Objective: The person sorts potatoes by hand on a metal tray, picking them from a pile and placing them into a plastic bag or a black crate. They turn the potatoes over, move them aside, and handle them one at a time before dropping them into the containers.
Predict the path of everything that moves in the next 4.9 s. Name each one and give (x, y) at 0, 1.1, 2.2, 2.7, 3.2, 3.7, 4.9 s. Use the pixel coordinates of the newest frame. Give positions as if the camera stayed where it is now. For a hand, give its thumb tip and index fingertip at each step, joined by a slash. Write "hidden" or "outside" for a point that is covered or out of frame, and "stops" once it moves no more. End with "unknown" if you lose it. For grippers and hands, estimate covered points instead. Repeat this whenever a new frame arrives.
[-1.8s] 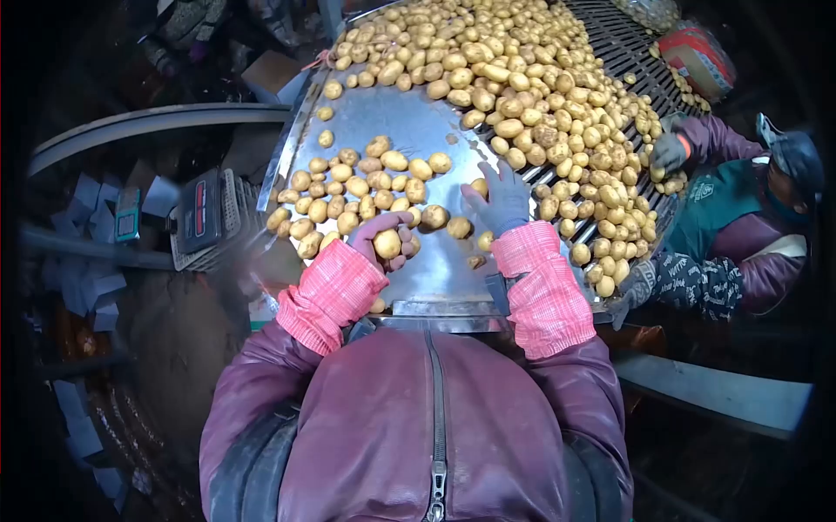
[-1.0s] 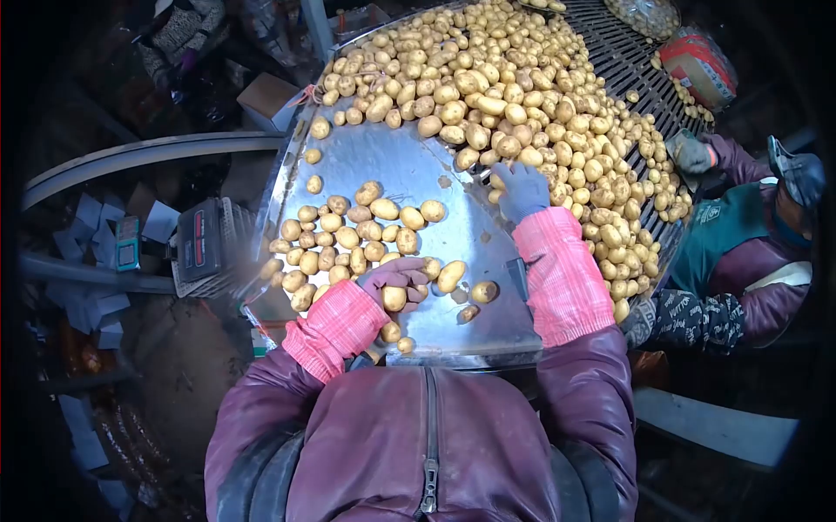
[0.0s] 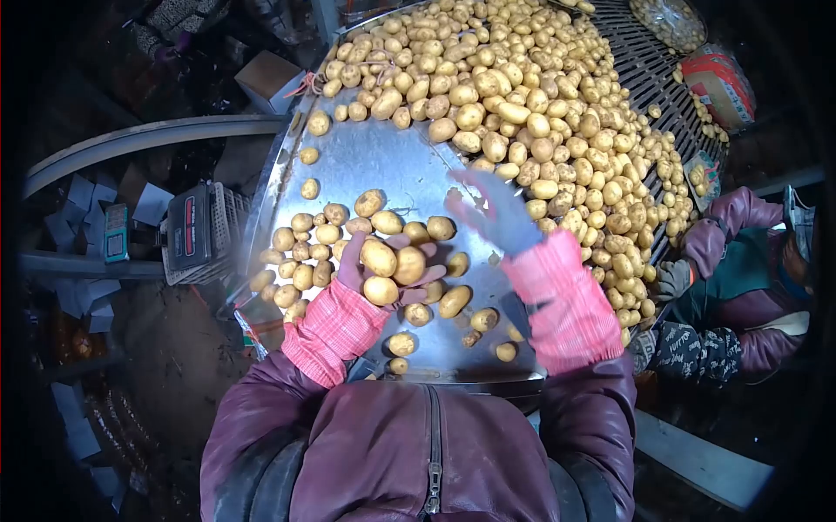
handful of yellow potatoes: (389, 270) (391, 292) (350, 288) (320, 282) (312, 292) (393, 313) (530, 484)
small handful of yellow potatoes: hidden hidden hidden hidden (512, 314) (514, 349) (512, 493)
left hand: (353, 230)/(412, 238) (424, 295)/(437, 283) (329, 265)/(367, 254) (295, 270)/(333, 252) (291, 295)/(334, 276) (390, 321)/(431, 317) (562, 498)/(549, 497)
right hand: (453, 205)/(461, 177) (521, 258)/(530, 226) (467, 223)/(465, 203) (493, 261)/(499, 247) (509, 332)/(517, 307) (509, 359)/(503, 332) (517, 504)/(521, 495)

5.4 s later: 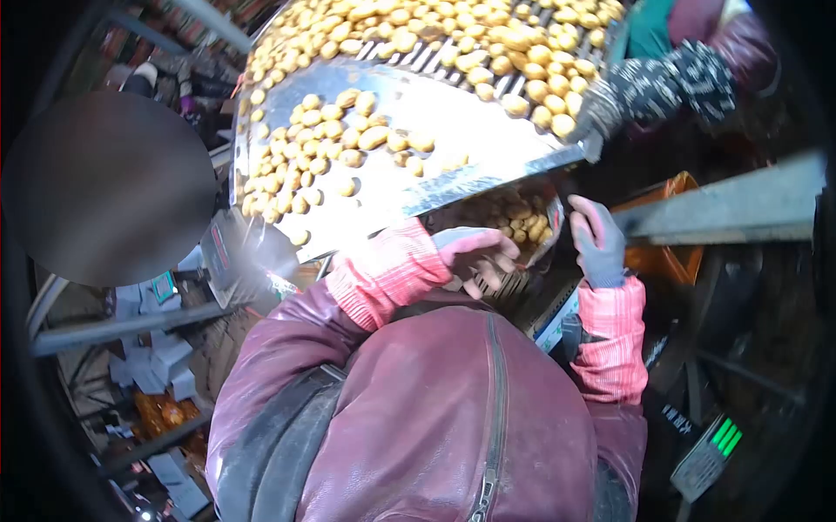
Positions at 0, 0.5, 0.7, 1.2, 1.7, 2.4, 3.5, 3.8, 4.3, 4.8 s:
long yellow potato: (374, 137) (374, 137) (373, 138) (322, 169) (291, 206) (290, 233) (313, 204) (320, 195) (350, 152) (363, 152)
oval yellow potato: hidden hidden hidden hidden (346, 93) (406, 103) hidden hidden hidden hidden
left hand: (494, 235)/(511, 255) (295, 194)/(323, 198) (303, 186)/(327, 188) (269, 172)/(295, 163) (273, 182)/(287, 171) (290, 204)/(303, 201) (350, 211)/(357, 198) (310, 164)/(333, 161) (315, 121)/(348, 121) (334, 118)/(368, 123)
right hand: (577, 222)/(575, 200) (414, 155)/(422, 142) (374, 144)/(372, 126) (308, 162)/(321, 144) (344, 99)/(344, 89) (405, 83)/(396, 97) (398, 151)/(399, 125) (477, 77)/(493, 60) (519, 83)/(542, 70) (494, 89)/(513, 83)

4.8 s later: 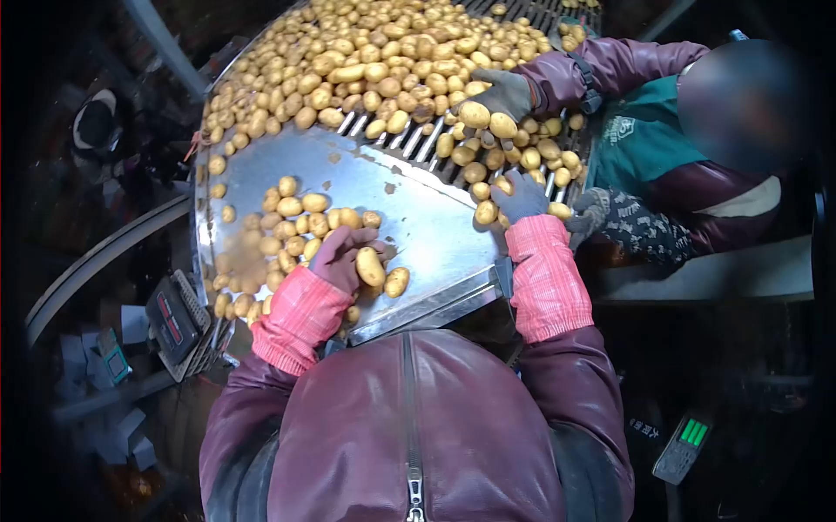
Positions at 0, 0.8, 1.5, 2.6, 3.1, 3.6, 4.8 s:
left hand: (339, 230)/(374, 234) (355, 238)/(380, 244) (361, 239)/(381, 244) (374, 266)/(381, 248) (354, 272)/(356, 248) (367, 205)/(360, 167) (350, 271)/(369, 268)
right hand: (493, 190)/(508, 181) (489, 241)/(495, 220) (495, 239)/(500, 226) (492, 241)/(495, 229) (458, 222)/(464, 200) (387, 226)/(397, 199) (427, 233)/(428, 210)

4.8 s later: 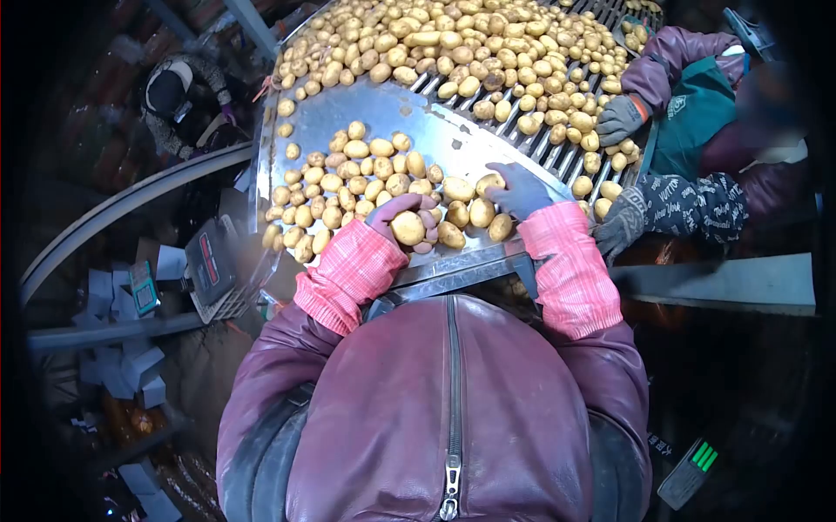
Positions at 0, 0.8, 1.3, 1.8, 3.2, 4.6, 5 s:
handful of large yellow potatoes: (408, 228) (367, 250) (362, 261) (355, 248) (294, 259) (265, 271) (338, 287)
left hand: (413, 200)/(431, 203) (350, 216)/(383, 217) (339, 227)/(380, 216) (323, 219)/(373, 208) (257, 248)/(284, 221) (227, 273)/(252, 240) (293, 268)/(336, 241)
right hand: (489, 187)/(491, 167) (459, 208)/(466, 186) (432, 199)/(432, 176) (415, 213)/(416, 191) (442, 238)/(439, 218) (394, 199)/(386, 182) (447, 236)/(439, 218)

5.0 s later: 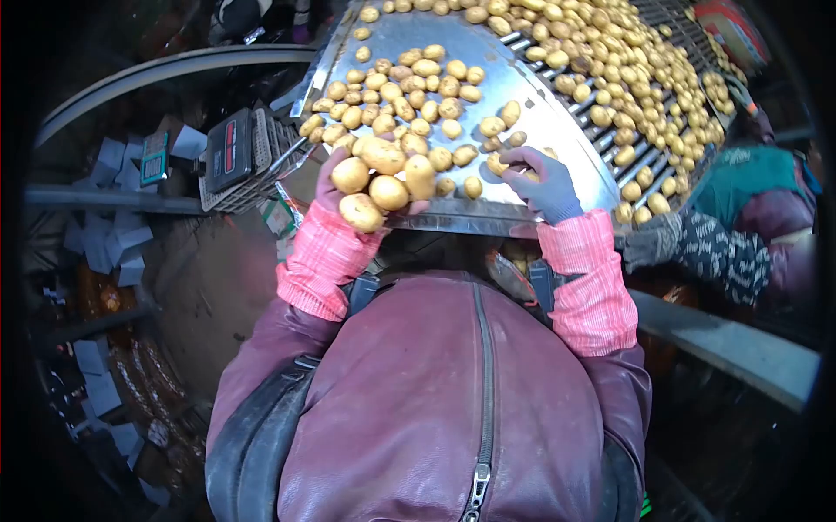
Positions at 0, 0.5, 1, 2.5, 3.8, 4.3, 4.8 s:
handful of large yellow potatoes: (379, 183) (572, 338) (603, 422) hidden hidden hidden hidden
oblong yellow potato: (503, 164) (570, 367) hidden hidden hidden hidden hidden
smooth yellow potato: hidden hidden hidden hidden hidden (442, 62) (420, 52)
left hand: (338, 146)/(395, 136) (597, 310)/(596, 335) (628, 414)/(613, 417) (431, 129)/(425, 88) (417, 41)/(419, 39) (444, 77)/(447, 61) (431, 56)/(434, 49)
right hand: (504, 176)/(501, 158) (573, 356)/(582, 328) (608, 433)/(605, 419) (550, 191)/(556, 178) (553, 187)/(556, 179) (553, 186)/(558, 180) (552, 188)/(561, 170)

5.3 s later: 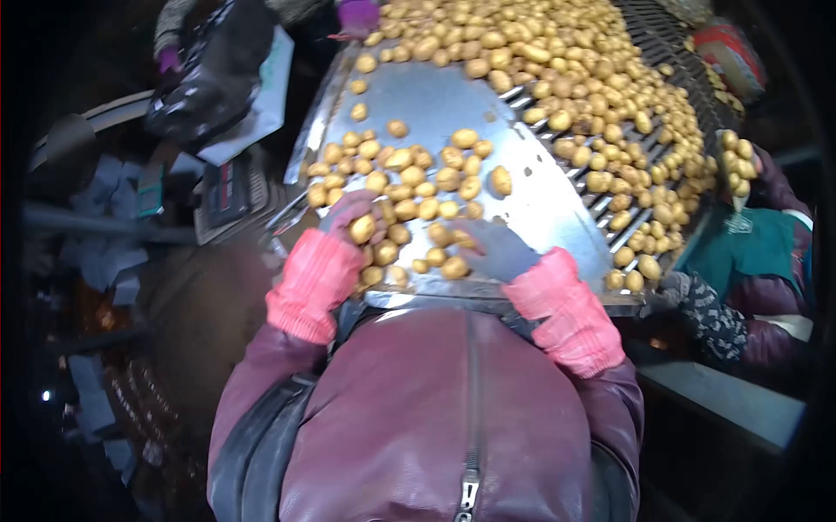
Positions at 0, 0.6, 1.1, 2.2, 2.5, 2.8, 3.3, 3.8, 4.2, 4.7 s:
smooth yellow potato: (362, 228) (396, 216) (424, 204) (448, 266) (445, 266) (452, 267) (437, 272) (399, 259) (390, 248) (377, 282)
blemished brownish potato: hidden hidden (556, 140) (591, 347) hidden hidden hidden hidden hidden hidden
left hand: (363, 205)/(371, 197) (401, 189)/(413, 188) (432, 177)/(447, 183) (462, 254)/(472, 247) (458, 255)/(466, 248) (471, 269)/(474, 249) (451, 251)/(458, 245) (408, 236)/(418, 232) (393, 225)/(407, 222) (384, 256)/(393, 248)
right hand: (464, 252)/(456, 228) (548, 142)/(567, 113) (559, 146)/(566, 125) (577, 355)/(583, 336) (578, 339)/(577, 329) (619, 269)/(628, 255) (502, 188)/(493, 160) (474, 159)/(476, 142) (442, 167)/(434, 143) (504, 268)/(504, 214)

